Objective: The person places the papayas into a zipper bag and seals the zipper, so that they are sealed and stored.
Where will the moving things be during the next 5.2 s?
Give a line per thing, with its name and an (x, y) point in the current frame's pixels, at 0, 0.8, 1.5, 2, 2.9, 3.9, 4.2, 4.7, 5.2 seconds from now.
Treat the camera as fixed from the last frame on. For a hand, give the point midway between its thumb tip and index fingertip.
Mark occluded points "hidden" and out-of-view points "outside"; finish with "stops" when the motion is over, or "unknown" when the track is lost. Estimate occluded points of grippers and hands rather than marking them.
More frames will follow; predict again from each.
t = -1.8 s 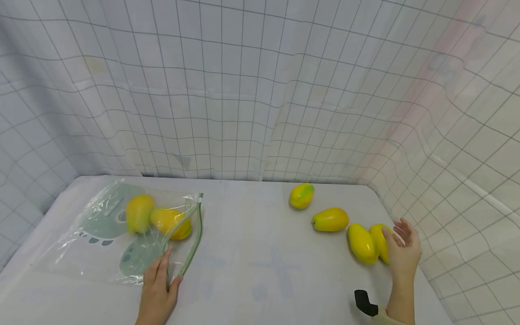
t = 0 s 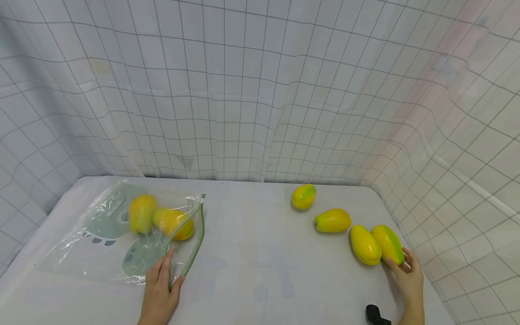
yellow-green papaya: (388, 245) (392, 240) (371, 217) (329, 211) (265, 216) (215, 238) (205, 242) (201, 239) (196, 236)
yellow papaya: (174, 224) (174, 224) (174, 224) (174, 224) (174, 224) (174, 224) (174, 224) (174, 217) (171, 213)
right hand: (388, 251) (393, 246) (370, 225) (329, 217) (268, 221) (219, 239) (209, 242) (202, 238) (196, 235)

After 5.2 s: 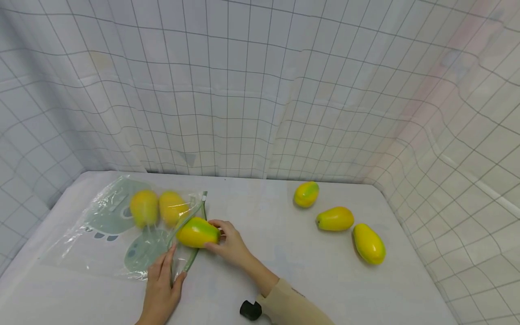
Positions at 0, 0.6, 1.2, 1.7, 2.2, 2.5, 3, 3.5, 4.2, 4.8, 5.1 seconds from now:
yellow-green papaya: (198, 233) (192, 233) (186, 234) (193, 230) (195, 226) (193, 225) (190, 224) (185, 222) (179, 221) (175, 218) (174, 217)
yellow papaya: (173, 209) (169, 207) (165, 206) (165, 207) (165, 207) (163, 207) (158, 206) (154, 207) (148, 208) (144, 208) (142, 208)
yellow papaya: (144, 209) (141, 209) (138, 209) (138, 209) (138, 209) (137, 208) (132, 208) (129, 207) (124, 205) (121, 204) (120, 203)
right hand: (198, 232) (192, 232) (186, 233) (192, 229) (195, 225) (194, 224) (190, 224) (186, 223) (183, 225) stops

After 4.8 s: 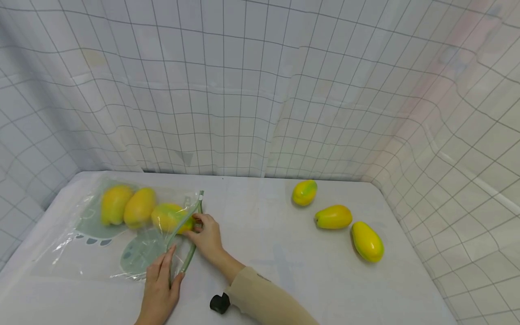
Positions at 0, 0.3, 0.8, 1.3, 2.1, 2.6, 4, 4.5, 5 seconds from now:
right hand: (179, 224) (177, 223) (176, 222) (188, 221) (241, 206) (284, 207) (368, 236) (365, 242) (364, 245)

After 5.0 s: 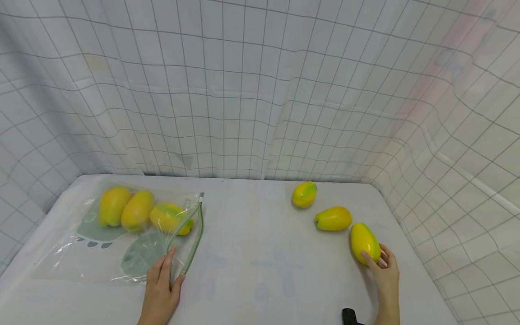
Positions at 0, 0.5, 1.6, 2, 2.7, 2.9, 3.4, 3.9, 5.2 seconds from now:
yellow papaya: (365, 244) (368, 244) (329, 223) (307, 220) (278, 217) (268, 220) (242, 224) (217, 235) (184, 244)
right hand: (364, 246) (366, 246) (327, 227) (306, 224) (278, 221) (268, 221) (242, 226) (218, 233) (186, 240)

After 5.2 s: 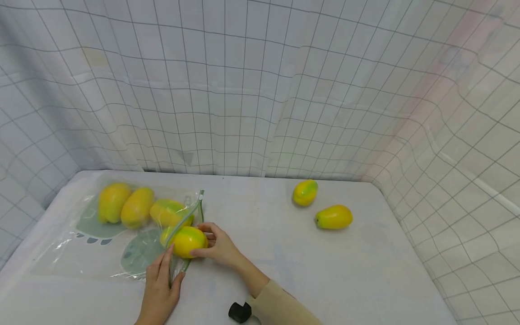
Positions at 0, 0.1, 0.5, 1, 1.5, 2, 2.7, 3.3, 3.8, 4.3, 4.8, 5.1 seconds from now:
yellow papaya: (184, 242) (183, 241) (179, 240) (175, 239) (168, 237) (164, 236) stops
right hand: (186, 237) (185, 237) (182, 237) (182, 238) (177, 237) (174, 236) (172, 236) (192, 225) (227, 208) (267, 196) (307, 196) (326, 198)

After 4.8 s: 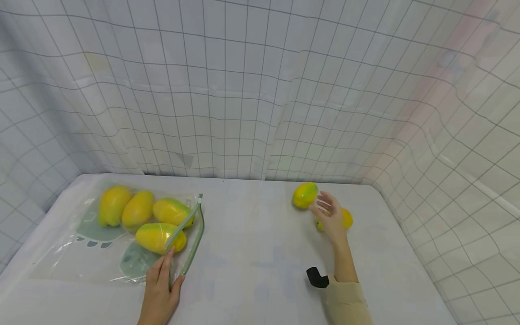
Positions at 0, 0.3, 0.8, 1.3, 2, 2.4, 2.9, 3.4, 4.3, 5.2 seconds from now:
yellow papaya: (337, 219) (337, 219) (337, 219) (337, 219) (334, 220) (334, 221) (331, 222) (328, 223) (287, 224) (231, 233)
right hand: (308, 198) (326, 200) (341, 205) (338, 213) (336, 219) (336, 220) (334, 221) (330, 222) (290, 224) (236, 231)

